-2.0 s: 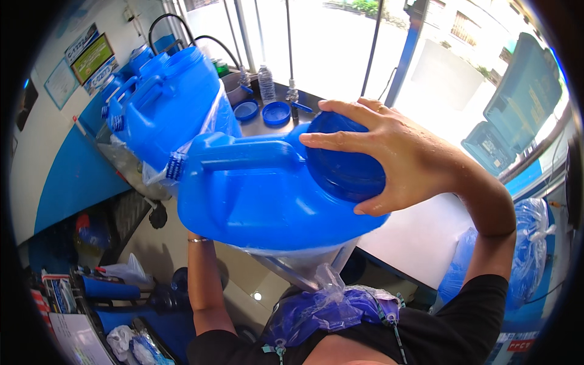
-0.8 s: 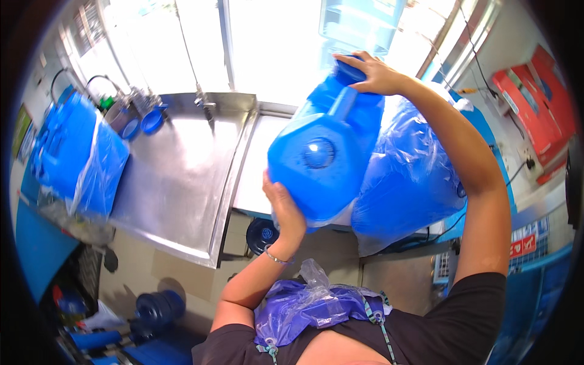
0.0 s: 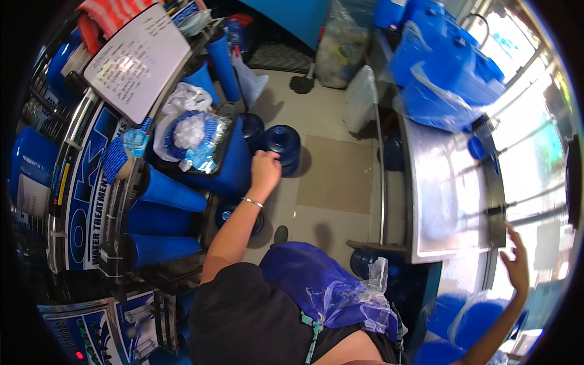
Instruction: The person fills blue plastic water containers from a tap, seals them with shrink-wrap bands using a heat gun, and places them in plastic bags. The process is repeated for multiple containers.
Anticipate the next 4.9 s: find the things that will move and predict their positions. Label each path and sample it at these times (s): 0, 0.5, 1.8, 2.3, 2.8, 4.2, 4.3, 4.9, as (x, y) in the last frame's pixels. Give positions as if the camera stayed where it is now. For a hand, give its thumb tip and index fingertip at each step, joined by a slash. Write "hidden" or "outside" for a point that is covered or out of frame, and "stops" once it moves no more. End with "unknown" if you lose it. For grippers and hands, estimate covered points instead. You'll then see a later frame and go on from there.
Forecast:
printed shrink-wrap band: hidden hidden (334, 170) (495, 308) (525, 327) (517, 320) stops
left hand: (276, 163)/(277, 158) (189, 168)/(186, 170) (328, 166)/(333, 155) (497, 286)/(505, 287) (530, 305)/(535, 312) (515, 315)/(527, 300) stops
right hand: (502, 260)/(509, 232) (245, 177)/(231, 166) (329, 181)/(332, 174) (491, 328)/(492, 323) unknown

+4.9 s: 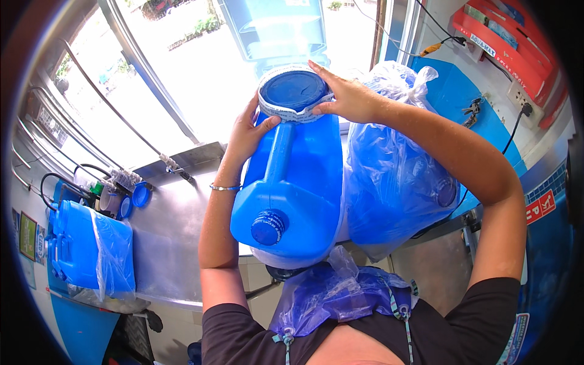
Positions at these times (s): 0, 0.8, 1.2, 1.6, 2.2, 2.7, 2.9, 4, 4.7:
left hand: (282, 120)/(264, 89) (287, 123)/(257, 86) (269, 111)/(263, 93) (273, 115)/(264, 94) (278, 116)/(262, 92) (276, 109)/(258, 82) (272, 110)/(261, 85) (292, 80)/(285, 63) (317, 115)/(308, 69)

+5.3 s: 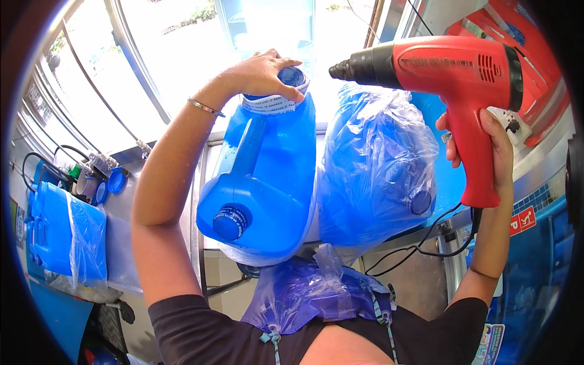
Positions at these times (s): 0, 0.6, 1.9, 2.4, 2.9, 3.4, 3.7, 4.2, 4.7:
red heat gun: (452, 82) (450, 78) (376, 10) (426, 35) (434, 54) (429, 65) (433, 60) (442, 60) (435, 71)
left hand: (303, 101)/(295, 62) (310, 97)/(298, 60) (266, 101)/(244, 69) (265, 99)/(244, 67) (238, 82)/(235, 65) (233, 83)/(231, 66) (228, 84)/(228, 70) (229, 86)/(226, 71) (220, 88)/(223, 74)
right hand: (486, 105)/(451, 106) (490, 97)/(453, 100) outside (457, 23)/(432, 47) (477, 59)/(447, 79) (477, 69)/(442, 87) (473, 69)/(442, 83) (484, 71)/(449, 84) (488, 88)/(445, 96)

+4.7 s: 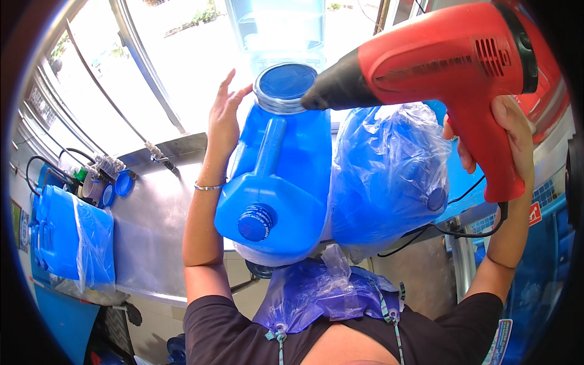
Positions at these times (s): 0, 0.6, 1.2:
red heat gun: (447, 73) (475, 104) (414, 165)
left hand: (228, 90)/(231, 75) (189, 104)/(188, 87) (210, 152)/(220, 146)
right hand: (499, 91)/(456, 98) (512, 136)/(472, 123) (403, 191)/(411, 177)

